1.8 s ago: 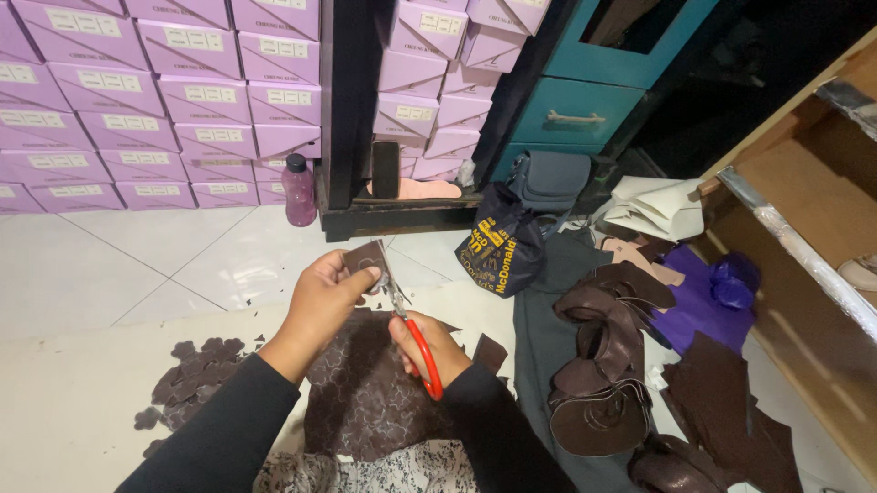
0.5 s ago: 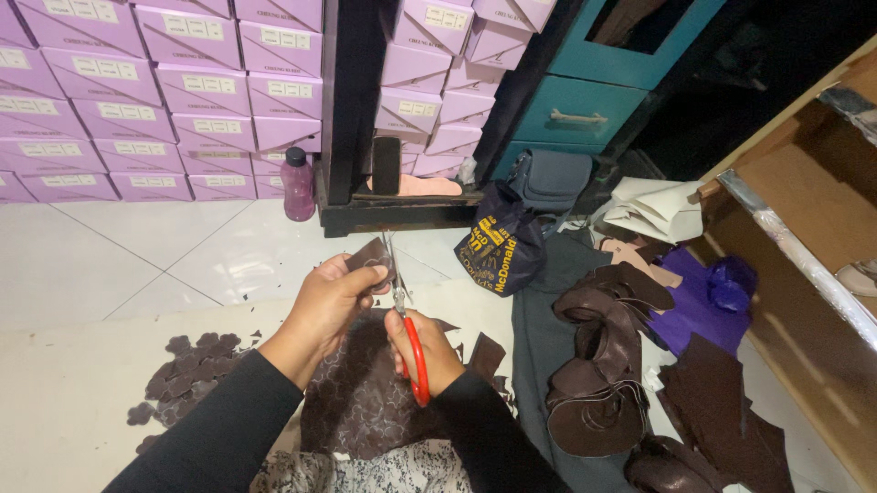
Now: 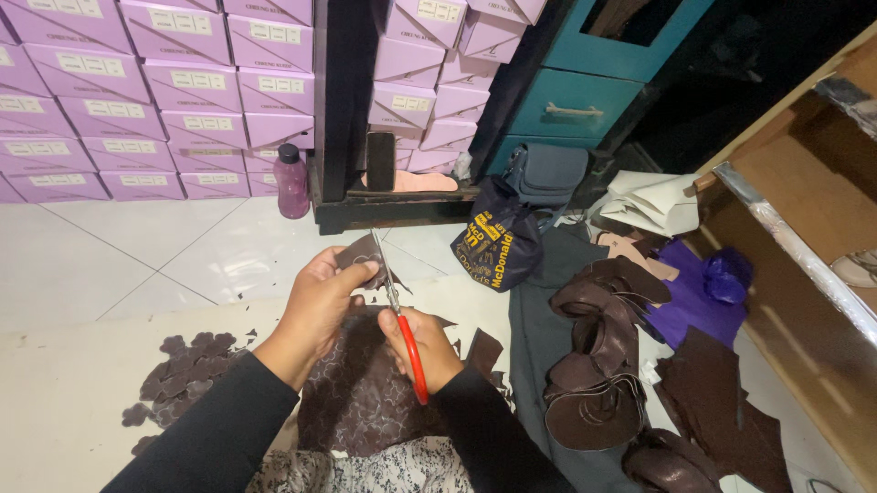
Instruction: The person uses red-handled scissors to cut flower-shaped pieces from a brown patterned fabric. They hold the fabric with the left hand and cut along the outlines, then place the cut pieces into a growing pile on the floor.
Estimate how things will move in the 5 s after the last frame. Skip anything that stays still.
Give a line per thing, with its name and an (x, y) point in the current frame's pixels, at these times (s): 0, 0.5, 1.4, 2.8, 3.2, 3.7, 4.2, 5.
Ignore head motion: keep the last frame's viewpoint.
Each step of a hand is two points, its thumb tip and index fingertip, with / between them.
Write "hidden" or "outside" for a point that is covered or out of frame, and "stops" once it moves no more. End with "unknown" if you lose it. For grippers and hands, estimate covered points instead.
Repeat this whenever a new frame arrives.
left hand: (372, 265)/(367, 259) (370, 266)/(365, 262) (365, 263)/(363, 253) (370, 268)/(373, 274) stops
right hand: (387, 313)/(392, 341) (389, 317)/(392, 344) (387, 318)/(398, 347) (388, 317)/(403, 349) (390, 319)/(401, 349) (390, 325)/(400, 351) (388, 325)/(396, 348) (389, 325)/(405, 355)

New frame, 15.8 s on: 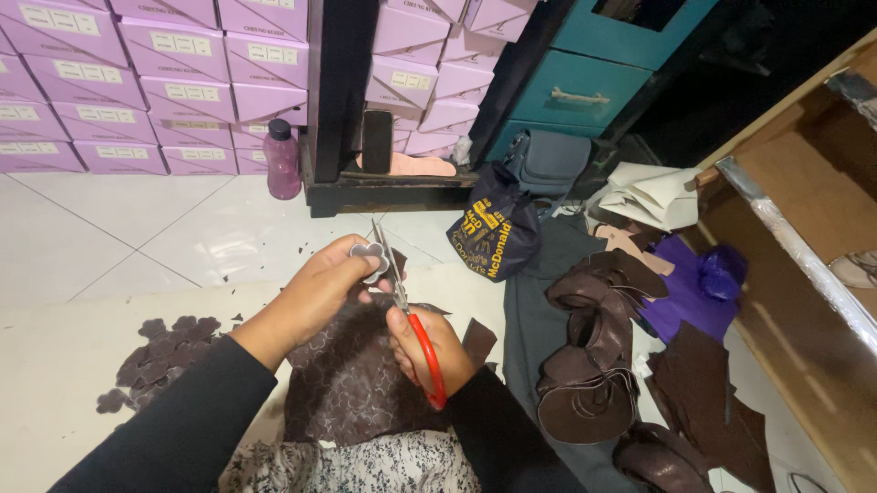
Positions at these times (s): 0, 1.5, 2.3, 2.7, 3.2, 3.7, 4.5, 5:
red-handled scissors: (407, 311) (467, 282) (573, 329) (541, 323) (521, 318) (516, 319) (519, 331) (490, 320)
brown fabric strip with flower outlines: hidden hidden hidden hidden hidden hidden (347, 352) (368, 368)
left hand: (373, 259)/(383, 265) (216, 325)/(186, 325) (354, 394)/(342, 389) (366, 397)/(356, 366) (347, 351)/(350, 353) (378, 342)/(397, 351) (371, 378)/(349, 353) (381, 368)/(373, 371)
right hand: (395, 309)/(400, 345) (434, 299)/(447, 299) (544, 334)/(554, 343) (515, 338)/(523, 343) (493, 331)/(502, 340) (488, 334)/(501, 342) (492, 349)/(507, 361) (466, 335)/(478, 347)

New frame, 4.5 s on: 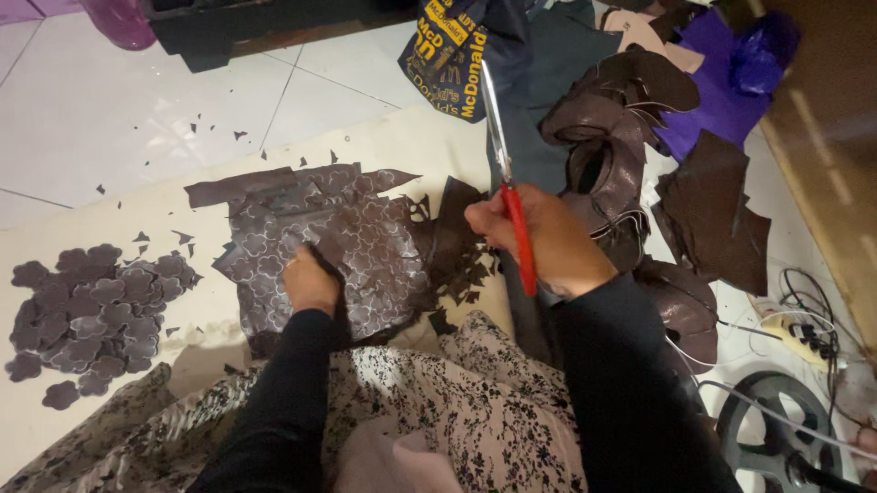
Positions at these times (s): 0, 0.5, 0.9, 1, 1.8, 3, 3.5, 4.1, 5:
red-handled scissors: (507, 185) (466, 177) (426, 159) (423, 153) (426, 154) (401, 169) (403, 185) (390, 202) (377, 210)
brown fabric strip with flower outlines: (302, 236) (330, 251) (334, 237) (330, 216) (355, 141) (302, 164) (286, 135) (303, 151) (278, 200)
left hand: (338, 259)/(305, 236) (344, 249)/(337, 252) (339, 221)/(325, 243) (337, 210)/(317, 227) (343, 131)/(373, 149) (307, 125)/(317, 91) (287, 107)/(286, 59) (307, 132)/(299, 104) (295, 123)/(307, 121)
right hand: (473, 217)/(494, 226) (434, 205)/(455, 214) (402, 191)/(413, 197) (396, 182)/(407, 191) (378, 179)/(404, 170) (371, 215)/(389, 207) (374, 205)/(387, 221) (364, 221)/(369, 229) (345, 229)/(357, 237)

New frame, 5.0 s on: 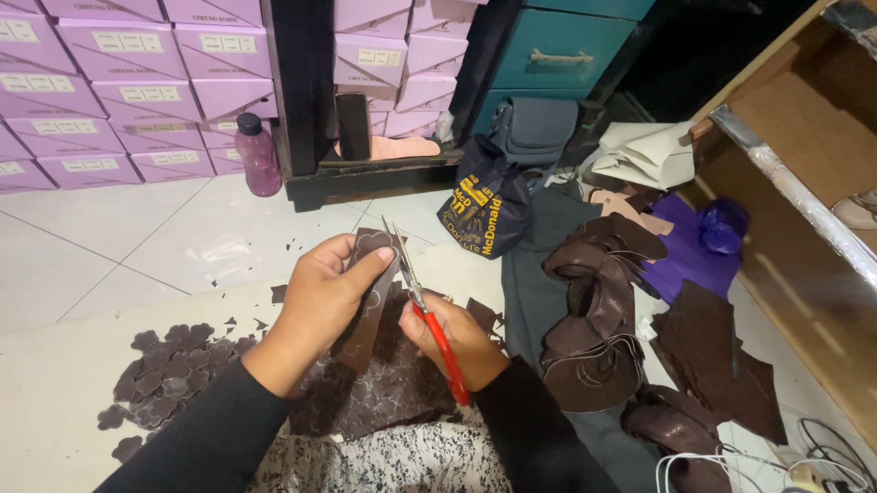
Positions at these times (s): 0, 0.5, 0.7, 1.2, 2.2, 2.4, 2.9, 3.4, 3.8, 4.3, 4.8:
brown fabric strip with flower outlines: (366, 297) (369, 298) (370, 299) (363, 301) (344, 304) (342, 304) (332, 320) (336, 321) (354, 328) (369, 322) (345, 326)
left hand: (386, 254)/(391, 254) (385, 253)/(390, 254) (385, 252)/(390, 254) (381, 251)/(388, 253) (374, 258)/(381, 263) (374, 260)/(380, 266) (377, 281)/(379, 286) (375, 275)/(380, 285) (388, 272)/(395, 276) (393, 259)/(397, 265) (384, 268)/(390, 273)
right hand: (404, 317)/(407, 329) (405, 312)/(411, 336) (403, 309)/(412, 338) (404, 311)/(413, 339) (410, 322)/(425, 349) (410, 323)/(427, 350) (406, 334)/(421, 350) (410, 329)/(423, 351) (411, 322)/(418, 341) (409, 307)/(410, 336) (412, 316)/(427, 344)

